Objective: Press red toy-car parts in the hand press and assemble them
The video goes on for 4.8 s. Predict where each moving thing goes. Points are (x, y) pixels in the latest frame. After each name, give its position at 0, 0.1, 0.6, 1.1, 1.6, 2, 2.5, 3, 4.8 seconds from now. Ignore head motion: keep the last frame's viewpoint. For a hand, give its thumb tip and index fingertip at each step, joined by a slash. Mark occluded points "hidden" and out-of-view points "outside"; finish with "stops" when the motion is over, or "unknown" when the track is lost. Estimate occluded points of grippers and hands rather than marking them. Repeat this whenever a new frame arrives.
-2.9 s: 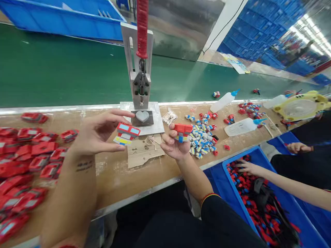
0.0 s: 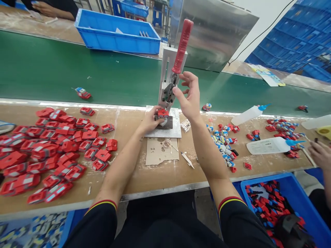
red-handled press lever: (183, 46) (183, 46) (183, 46) (183, 46) (182, 50) (176, 108) (172, 116) (169, 116) (168, 112)
left hand: (164, 120)/(163, 110) (162, 120)/(160, 109) (163, 119)/(161, 108) (164, 121)/(164, 109) (165, 121)/(164, 109) (165, 120)/(165, 109) (165, 120)/(165, 110) (166, 120)/(165, 110) (136, 129)/(138, 122)
right hand: (175, 92)/(182, 72) (178, 98)/(184, 83) (157, 125)/(164, 110) (165, 125)/(169, 108) (170, 59)/(175, 37) (171, 109)/(169, 92) (177, 116)/(174, 108) (159, 123)/(162, 123) (196, 170)/(190, 174)

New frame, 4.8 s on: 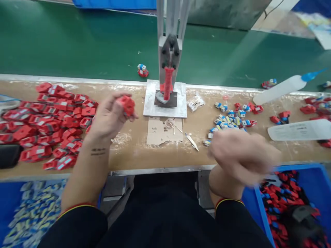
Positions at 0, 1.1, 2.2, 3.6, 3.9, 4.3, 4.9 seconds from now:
red toy car body: (127, 105) (149, 121) (160, 127) (157, 122) stops
left hand: (123, 101)/(130, 96) (156, 126)/(150, 114) (162, 133)/(163, 122) (159, 128)/(158, 118) stops
right hand: (197, 153)/(190, 158) (167, 123)/(168, 125) (169, 120)/(175, 125) (175, 118)/(180, 121) (168, 121)/(174, 125) stops

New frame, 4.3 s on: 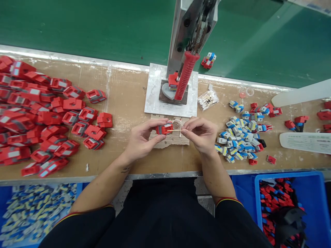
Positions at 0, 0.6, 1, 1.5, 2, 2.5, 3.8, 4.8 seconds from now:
red toy car body: (164, 129) (164, 128) (163, 128) (164, 129) (165, 132) (164, 131) (164, 131) (159, 119)
left hand: (167, 137)/(167, 123) (167, 136)/(167, 123) (166, 135)/(166, 123) (167, 137)/(169, 125) (168, 138)/(169, 126) (167, 137)/(168, 124) (164, 138)/(164, 127) (155, 126)/(152, 111)
right hand: (180, 130)/(186, 133) (181, 130)/(187, 134) (184, 128)/(190, 131) (178, 131)/(184, 136) (183, 131)/(188, 135) (182, 129)/(188, 134) (176, 129)/(179, 130) (228, 146)/(227, 134)

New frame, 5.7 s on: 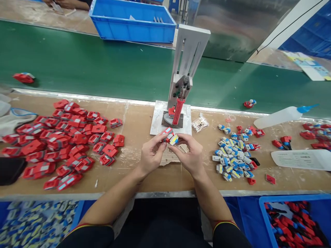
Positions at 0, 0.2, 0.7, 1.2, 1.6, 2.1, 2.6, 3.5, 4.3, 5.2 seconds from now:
red toy car with blue-white part: (172, 112) (172, 112) (172, 112) (172, 112) (172, 112) (172, 112) (172, 112) (172, 112) (183, 115) (212, 112)
red-handled press lever: (178, 112) (178, 112) (178, 112) (178, 112) (178, 112) (178, 112) (178, 112) (211, 25) (206, 20) (206, 20)
red toy car body: (168, 134) (168, 136) (167, 144) (169, 146) (174, 151) (179, 157) (159, 135) (162, 120) (160, 121) (159, 99)
blue, white and yellow toy part: (174, 140) (174, 142) (170, 153) (171, 156) (175, 161) (181, 166) (158, 143) hidden (161, 129) (161, 108)
left hand: (166, 144)/(168, 135) (168, 149)/(169, 137) (171, 158)/(166, 137) (172, 163)/(169, 141) (178, 174)/(172, 149) (184, 177)/(178, 153) (160, 149)/(162, 133) (159, 130)/(163, 125) (164, 133)/(165, 121) (160, 111)/(156, 96)
right hand: (168, 146)/(174, 135) (168, 147)/(172, 138) (173, 157)/(173, 133) (174, 160)/(168, 139) (195, 155)/(175, 148) (194, 149)/(180, 156) (184, 129)/(185, 127) unknown

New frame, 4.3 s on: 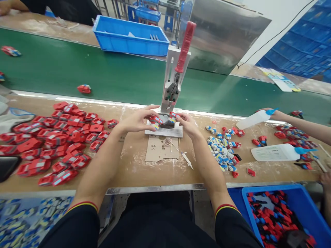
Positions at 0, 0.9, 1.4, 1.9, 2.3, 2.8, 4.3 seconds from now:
red toy car with blue-white part: (175, 116) (199, 114) (195, 108) (190, 104) stops
red-handled press lever: (185, 47) (185, 47) (185, 47) (186, 46) (175, 105) (173, 108) (173, 114)
red toy car body: (154, 120) (153, 102) (160, 110) (166, 114) (167, 114) stops
blue, white and yellow toy part: (155, 127) (155, 109) hidden hidden hidden hidden hidden
left hand: (157, 130)/(159, 121) (154, 111)/(151, 99) (162, 115)/(161, 105) (164, 119)/(167, 110) stops
right hand: (174, 116)/(173, 115) (201, 113)/(197, 107) (196, 108)/(193, 103) (183, 59)/(189, 33) (169, 104)/(176, 80) (168, 108)/(174, 89) (178, 116)/(177, 104)

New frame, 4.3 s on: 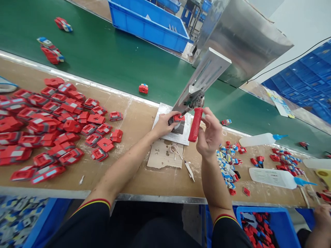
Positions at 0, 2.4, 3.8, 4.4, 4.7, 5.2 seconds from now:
red-handled press lever: (195, 125) (188, 119) stops
thin swab stick: hidden hidden hidden (174, 147) (186, 147) (180, 152)
red toy car body: hidden hidden (109, 103) (165, 142) (167, 145) (170, 153)
right hand: (199, 127)/(204, 115) (211, 142)/(205, 143) (205, 143)/(200, 143) (175, 148)/(172, 150) (188, 147)/(187, 148) (186, 151)/(186, 154)

